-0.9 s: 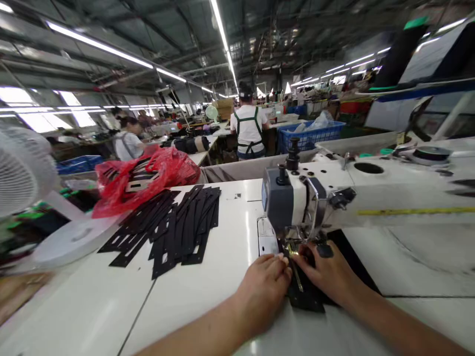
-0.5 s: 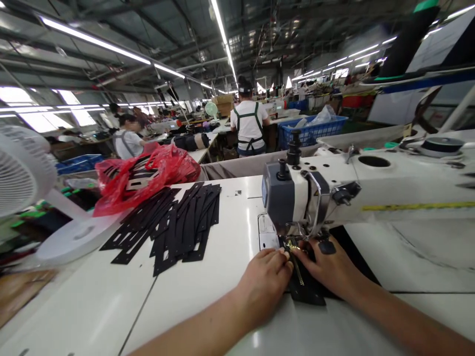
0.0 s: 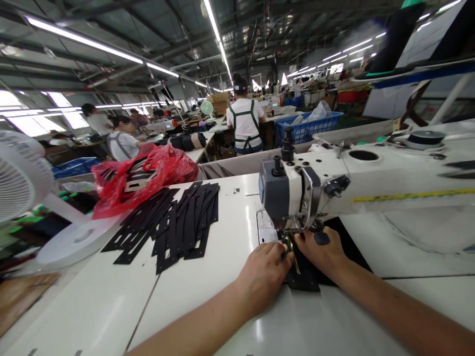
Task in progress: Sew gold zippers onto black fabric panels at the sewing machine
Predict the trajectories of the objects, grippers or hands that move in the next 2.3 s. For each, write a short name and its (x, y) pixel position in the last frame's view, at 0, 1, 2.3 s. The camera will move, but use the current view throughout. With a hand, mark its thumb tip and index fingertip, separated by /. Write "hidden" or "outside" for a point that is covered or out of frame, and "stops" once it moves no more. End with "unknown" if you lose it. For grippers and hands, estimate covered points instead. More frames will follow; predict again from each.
black fabric panel with gold zipper and slotted trim: (323, 257) (321, 247) (323, 242)
right hand: (297, 231)/(300, 239) (304, 259)/(291, 257) (305, 258)/(291, 250)

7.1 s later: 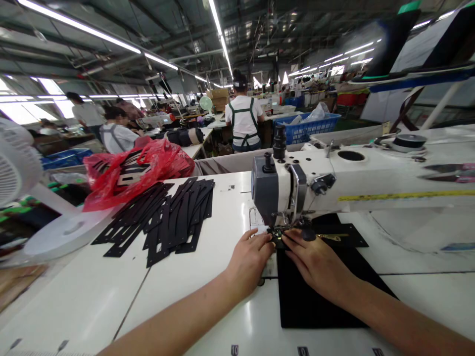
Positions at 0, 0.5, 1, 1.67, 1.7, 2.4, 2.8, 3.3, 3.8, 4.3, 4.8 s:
black fabric panel with gold zipper and slotted trim: (327, 272) (320, 270) (325, 270) (322, 267) (323, 266) (318, 265) (311, 266) (329, 266) (327, 275) (325, 270) (326, 267)
left hand: (270, 248)/(277, 246) (268, 234)/(270, 236) (269, 231)/(270, 233) (268, 231)/(269, 235) (269, 231)/(269, 235) (271, 232)/(272, 233) (273, 244)/(272, 245) (273, 250)/(279, 248) (273, 249)/(279, 247) (273, 246)/(278, 246) (274, 242)/(277, 244)
right hand: (293, 247)/(281, 237) (295, 239)/(284, 236) (292, 283)/(280, 264) (284, 243)/(289, 250) (286, 243)/(290, 250) (288, 244)/(289, 250) (287, 241)/(294, 248) (293, 246)/(278, 239) (294, 248)/(276, 236) (290, 245)/(276, 236) (291, 243)/(277, 238)

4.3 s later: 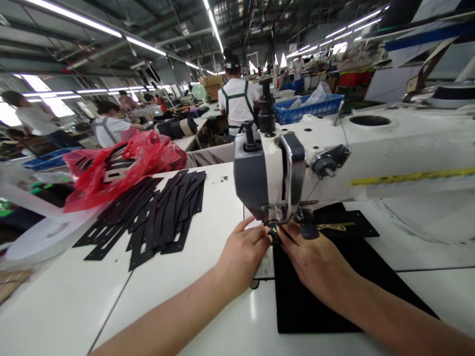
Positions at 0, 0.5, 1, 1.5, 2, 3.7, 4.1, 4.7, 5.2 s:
black fabric panel with gold zipper and slotted trim: (330, 269) (331, 265) (330, 262) (333, 259) (335, 261) hidden hidden hidden hidden
right hand: (289, 241)/(273, 230) (289, 238)/(274, 233) (288, 234)/(272, 229) (285, 233)/(271, 232) (284, 239)/(282, 220) unknown

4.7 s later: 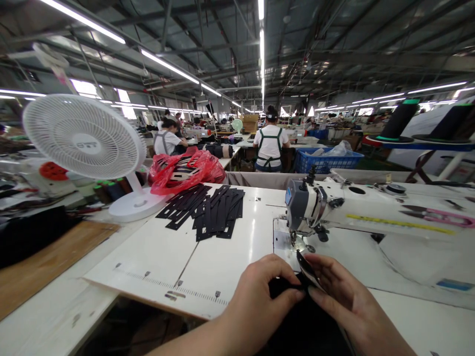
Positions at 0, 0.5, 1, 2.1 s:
black fabric panel with gold zipper and slotted trim: (304, 321) (300, 321) (296, 324) (298, 333)
left hand: (297, 292)/(300, 287) (297, 292)/(290, 285) (290, 284)/(287, 292) (297, 292)/(295, 299)
right hand: (311, 280)/(305, 258) (307, 279)/(300, 258) (302, 276)/(310, 272) (304, 291)/(302, 304)

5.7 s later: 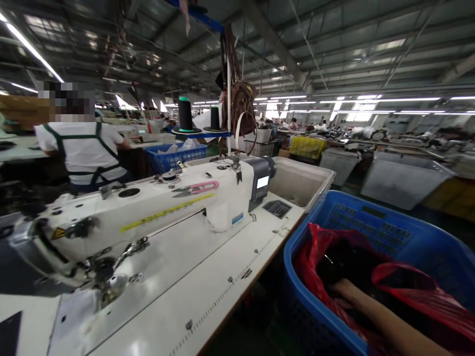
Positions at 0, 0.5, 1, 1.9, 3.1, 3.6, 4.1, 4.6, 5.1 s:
black fabric panel with gold zipper: hidden (347, 248) (196, 310) (147, 352) (155, 335) (111, 355) outside outside (156, 343)
black slotted trim strip: (9, 334) (9, 334) outside outside stops

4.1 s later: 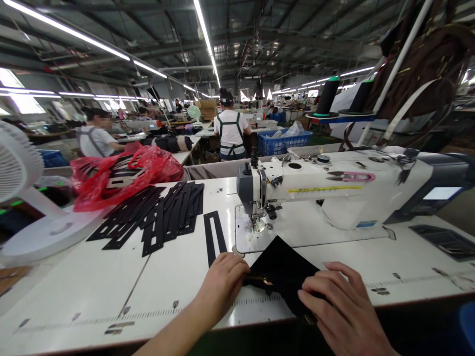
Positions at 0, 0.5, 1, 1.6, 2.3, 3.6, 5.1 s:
black fabric panel with gold zipper: (284, 275) (283, 274) (297, 283) (292, 276) (302, 277) (303, 280) (299, 272)
black slotted trim strip: (215, 239) (215, 239) (215, 239) (215, 239) (215, 239) (215, 239) (224, 269)
left hand: (240, 273)/(253, 274) (245, 275)/(257, 277) (261, 323)/(265, 323) (283, 314)/(270, 252) (282, 305)/(270, 243) (281, 308)/(269, 241) (226, 345)/(228, 266)
right hand: (317, 297)/(298, 299) (322, 284)/(306, 281) (270, 232)/(265, 236) (278, 261)/(273, 240) (307, 239)/(315, 244) (301, 223)/(300, 221) (273, 267)/(270, 256)

